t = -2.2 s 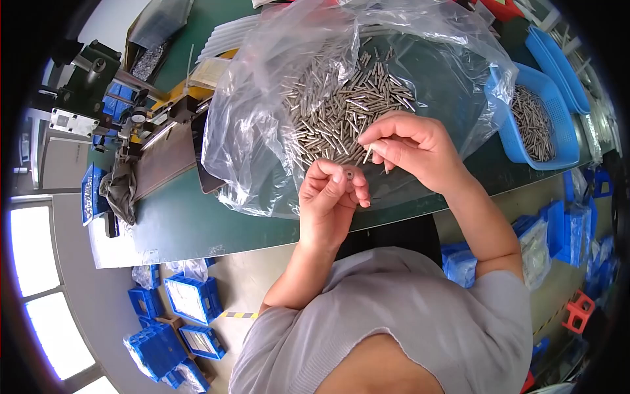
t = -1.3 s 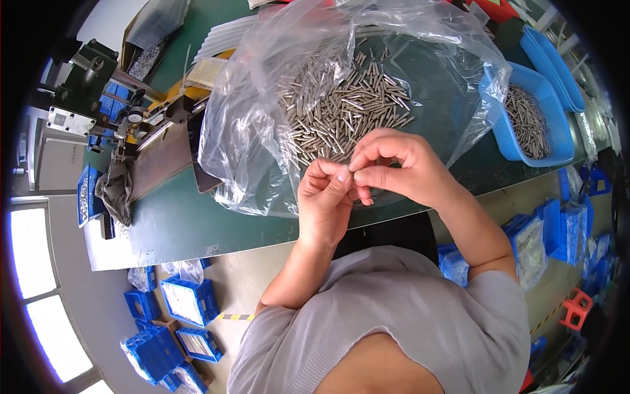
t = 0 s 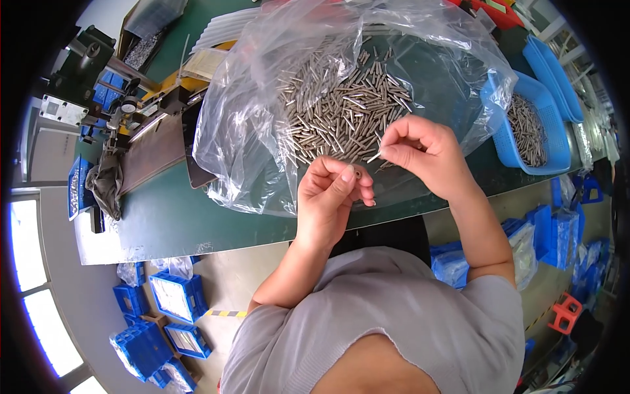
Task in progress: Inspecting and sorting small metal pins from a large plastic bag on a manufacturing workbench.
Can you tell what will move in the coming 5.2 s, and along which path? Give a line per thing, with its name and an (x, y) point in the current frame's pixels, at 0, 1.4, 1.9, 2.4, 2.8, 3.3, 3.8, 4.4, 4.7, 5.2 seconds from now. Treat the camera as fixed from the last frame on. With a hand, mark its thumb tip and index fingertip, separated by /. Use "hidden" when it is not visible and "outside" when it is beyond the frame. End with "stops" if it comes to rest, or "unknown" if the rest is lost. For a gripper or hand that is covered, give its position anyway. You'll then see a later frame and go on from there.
metal pin: hidden (406, 126) (372, 168) (356, 170) hidden hidden hidden hidden hidden hidden
metal pin: hidden hidden hidden hidden hidden (385, 160) (370, 171) (385, 160) hidden hidden
right hand: (385, 150)/(389, 147) (417, 129)/(421, 120) (383, 157)/(389, 158) (361, 172)/(367, 176) (445, 109)/(442, 120) (401, 160)/(399, 153) (391, 166)/(390, 162) (396, 146)/(395, 150) (408, 140)/(401, 135) (389, 155)/(390, 150)

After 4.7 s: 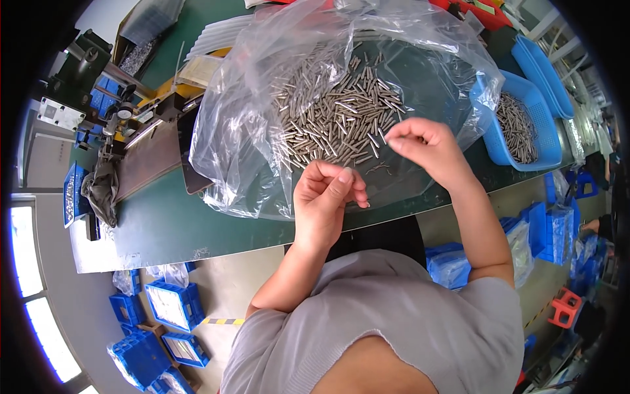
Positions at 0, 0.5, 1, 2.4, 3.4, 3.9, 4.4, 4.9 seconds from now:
metal pin: (363, 160) (364, 159) (356, 170) hidden hidden hidden hidden hidden
metal pin: hidden hidden hidden (361, 153) (348, 172) hidden hidden hidden
metal pin: hidden hidden hidden hidden hidden hidden (379, 137) (368, 166)
right hand: (399, 142)/(392, 137) (381, 157)/(382, 152) (365, 162)/(369, 161) (366, 152)/(363, 153) (360, 171)/(362, 170) (529, 112)/(531, 107) (389, 145)/(388, 136) (383, 158)/(386, 154)

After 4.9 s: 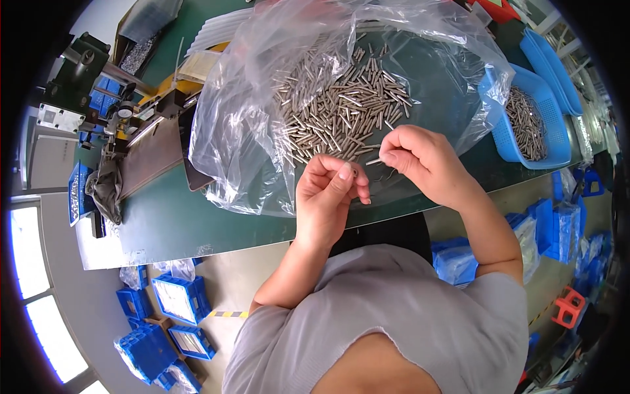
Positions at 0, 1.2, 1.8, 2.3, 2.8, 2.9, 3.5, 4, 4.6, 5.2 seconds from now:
metal pin: (373, 162) (391, 128) hidden hidden hidden hidden hidden hidden hidden hidden
metal pin: hidden (370, 147) (365, 148) (365, 172) (355, 168) (355, 169) (358, 171) hidden hidden hidden
metal pin: hidden hidden hidden hidden hidden hidden hidden (373, 145) (373, 143) (367, 172)
right hand: (388, 154)/(392, 150) (397, 119)/(393, 121) (379, 151)/(383, 147) (378, 164)/(385, 161) (370, 161)/(376, 158) (369, 162)/(376, 159) (362, 169)/(366, 170) (413, 102)/(404, 101) (387, 145)/(391, 141) (382, 166)/(387, 162)

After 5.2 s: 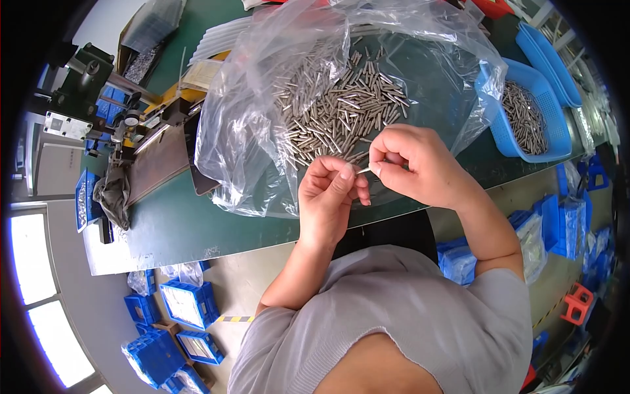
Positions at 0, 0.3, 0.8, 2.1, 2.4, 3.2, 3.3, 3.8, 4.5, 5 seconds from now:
small metal ring gauge: (354, 173) (352, 173) (349, 172) (350, 170) (325, 170) (341, 171) (344, 171) (346, 169) (325, 174) (335, 174)
metal pin: (365, 170) (355, 170) (378, 123) hidden hidden hidden hidden hidden hidden hidden
metal pin: hidden hidden hidden hidden hidden (365, 156) (359, 158) (349, 165) hidden hidden
left hand: (345, 169)/(348, 168) (342, 171)/(346, 170) (339, 168)/(343, 169) (339, 169)/(342, 169) (314, 167)/(321, 169) (329, 166)/(333, 167) (332, 166)/(336, 168) (335, 168)/(339, 167) (312, 167)/(318, 172) (321, 168)/(327, 173)
right hand: (381, 165)/(386, 161) (363, 172)/(369, 169) (390, 118)/(384, 118) (361, 157)/(361, 156) (395, 114)/(387, 120) (370, 144)/(369, 144) (368, 146)/(366, 147) (358, 157)/(356, 158) (374, 137)/(366, 138) (366, 156)/(368, 150)

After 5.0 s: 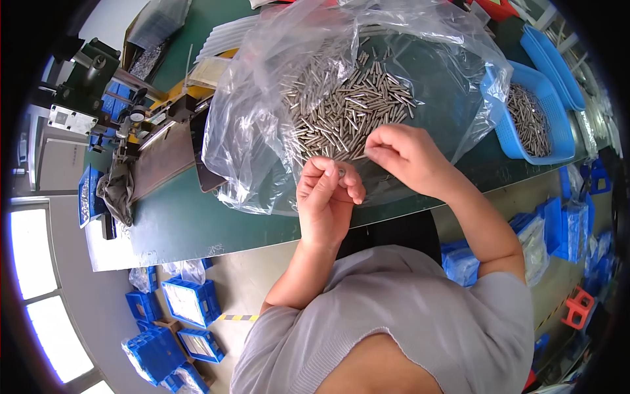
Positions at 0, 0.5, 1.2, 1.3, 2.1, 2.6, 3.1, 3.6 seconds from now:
small metal ring gauge: (342, 172) (350, 176) (342, 172) (342, 172) (355, 171) (355, 173) (352, 172) (357, 171)
metal pin: (362, 157) (358, 169) hidden hidden hidden hidden hidden hidden
metal pin: hidden hidden hidden hidden (362, 156) (356, 164) (355, 169) hidden
left hand: (327, 166)/(333, 171) (341, 170)/(344, 171) (331, 167)/(334, 169) (330, 166)/(333, 169) (343, 167)/(346, 167) stops
right hand: (372, 155)/(374, 150) (372, 158)/(375, 155) (394, 109)/(390, 127) (375, 135)/(376, 142) (372, 141)/(361, 145) (364, 155)/(354, 157) (363, 172)/(362, 171) (537, 97)/(540, 98)

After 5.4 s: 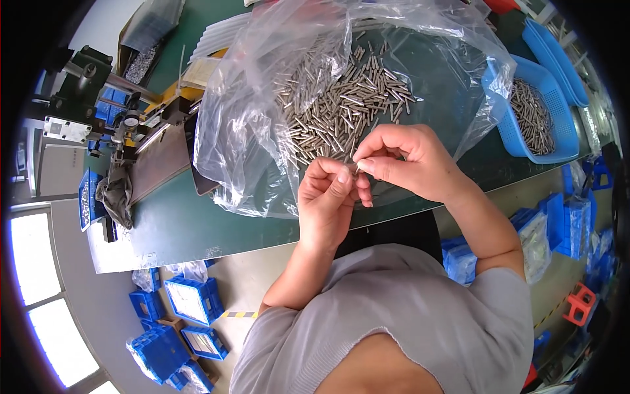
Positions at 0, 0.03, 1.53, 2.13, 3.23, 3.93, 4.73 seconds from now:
metal pin: hidden hidden (377, 146) (356, 166) hidden hidden hidden
metal pin: hidden hidden hidden hidden (361, 150) (356, 168) (346, 168)
right hand: (368, 166)/(364, 162) (368, 167)/(364, 164) (393, 149)/(391, 136) (365, 155)/(366, 154) (372, 153)/(373, 145) (365, 154)/(372, 150) (354, 168)/(362, 167)

